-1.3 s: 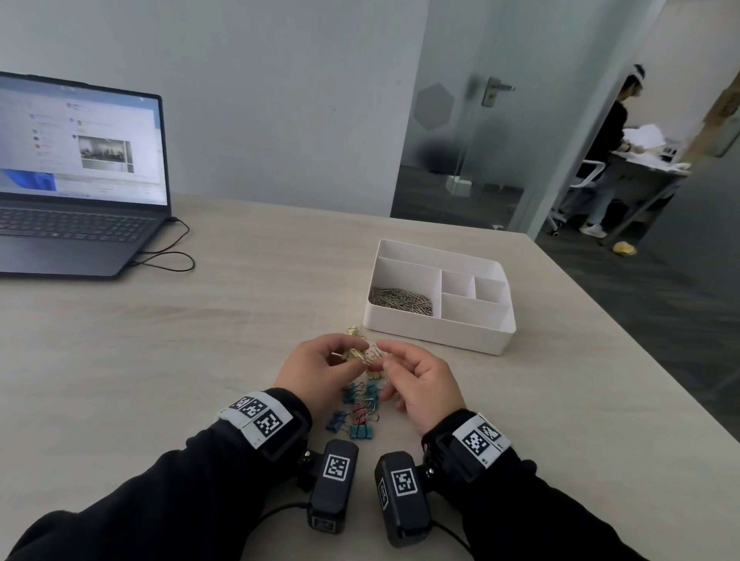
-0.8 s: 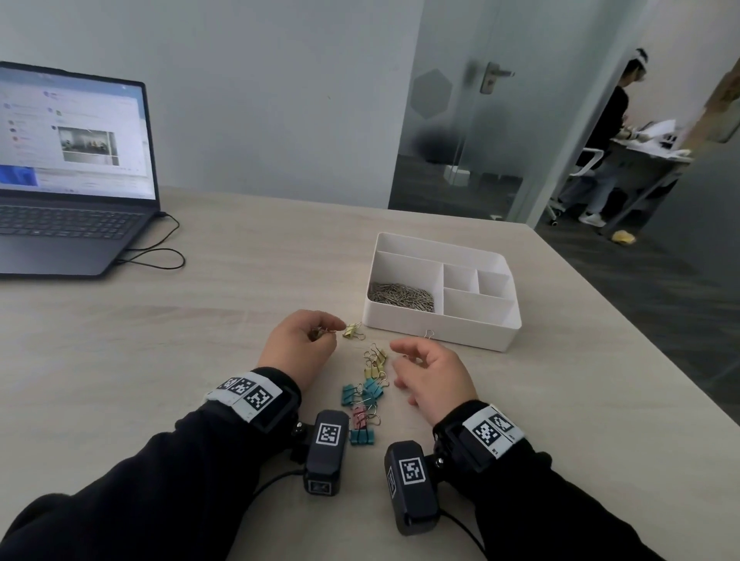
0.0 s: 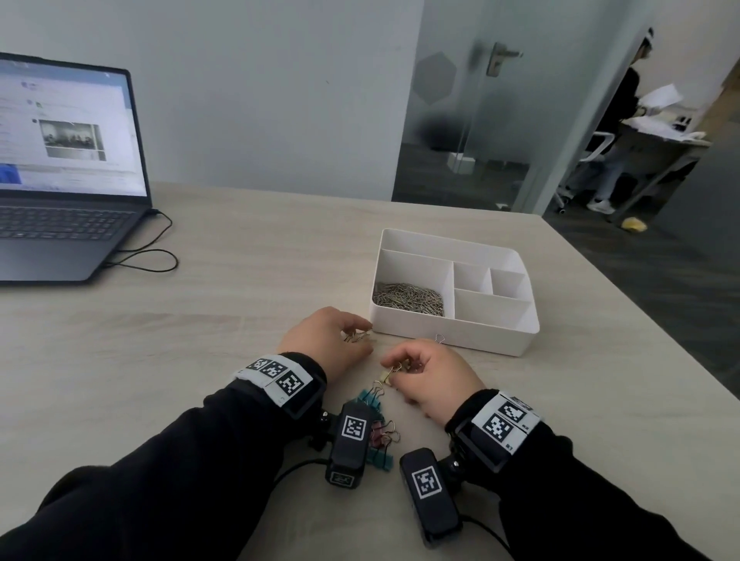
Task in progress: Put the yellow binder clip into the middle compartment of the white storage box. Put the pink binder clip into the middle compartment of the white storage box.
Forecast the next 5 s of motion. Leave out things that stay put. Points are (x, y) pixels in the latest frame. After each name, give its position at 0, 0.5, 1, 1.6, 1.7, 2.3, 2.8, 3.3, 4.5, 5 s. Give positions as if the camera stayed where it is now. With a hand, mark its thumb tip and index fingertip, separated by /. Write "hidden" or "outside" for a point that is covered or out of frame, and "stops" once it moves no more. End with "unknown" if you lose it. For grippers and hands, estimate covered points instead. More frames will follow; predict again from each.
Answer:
yellow binder clip: (356, 337) (334, 350) (354, 360) (485, 305) (496, 306) hidden hidden hidden hidden hidden
bunch of yellow binder clips: (394, 371) (410, 375) (451, 371) (510, 306) (511, 308) hidden hidden hidden hidden hidden
pink binder clip: (380, 435) (380, 435) (380, 435) (380, 435) (380, 435) (380, 435) (380, 435) (386, 434) (472, 278) hidden
pair of pink binder clips: hidden hidden (440, 365) (440, 365) (440, 365) (440, 365) (440, 365) (423, 371) (528, 278) (508, 269)
left hand: (372, 340)/(373, 325) (350, 351)/(346, 352) (365, 353)/(358, 348) (494, 295)/(489, 289) (501, 295)/(499, 290) (455, 300)/(458, 303) (343, 362)/(347, 365) (394, 419)/(403, 407) (467, 271)/(465, 275) (467, 260)/(469, 267)
right hand: (390, 374)/(382, 365) (415, 366)/(413, 361) (457, 368)/(455, 358) (521, 306)/(521, 298) (518, 307)/(517, 300) (511, 340)/(507, 332) (415, 378)/(417, 352) (408, 365)/(410, 364) (533, 272)/(526, 275) (508, 262)/(500, 266)

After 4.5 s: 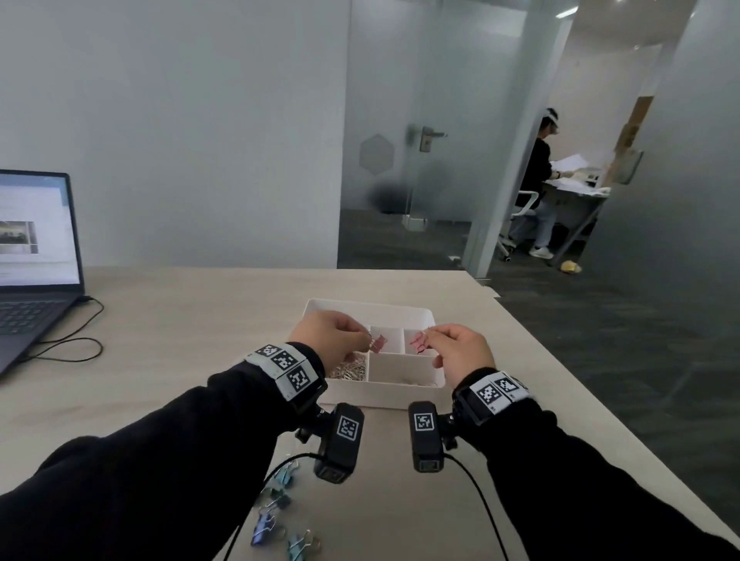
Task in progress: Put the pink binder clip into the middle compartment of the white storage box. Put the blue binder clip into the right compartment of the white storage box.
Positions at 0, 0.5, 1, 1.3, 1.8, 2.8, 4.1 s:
pair of pink binder clips: (419, 341) (403, 333) hidden hidden hidden hidden hidden
bunch of teal binder clips: (282, 484) (282, 484) (282, 484) (282, 484) (269, 486) hidden (368, 295)
blue binder clip: (264, 529) (264, 529) (264, 529) (264, 529) (277, 509) hidden hidden
teal binder clip: (299, 547) (299, 547) (299, 547) (299, 547) (299, 547) (299, 547) (406, 308)
left hand: (366, 339)/(366, 342) (372, 327)/(375, 334) (268, 405)/(271, 408) (247, 475)/(261, 454) (252, 493)/(275, 442) (289, 491)/(287, 478) (364, 301)/(365, 295)
right hand: (429, 334)/(424, 337) (410, 326)/(404, 330) (369, 345)/(365, 345) (260, 499)/(261, 485) (272, 509)/(262, 509) (337, 442)/(343, 443) (415, 312)/(410, 307)

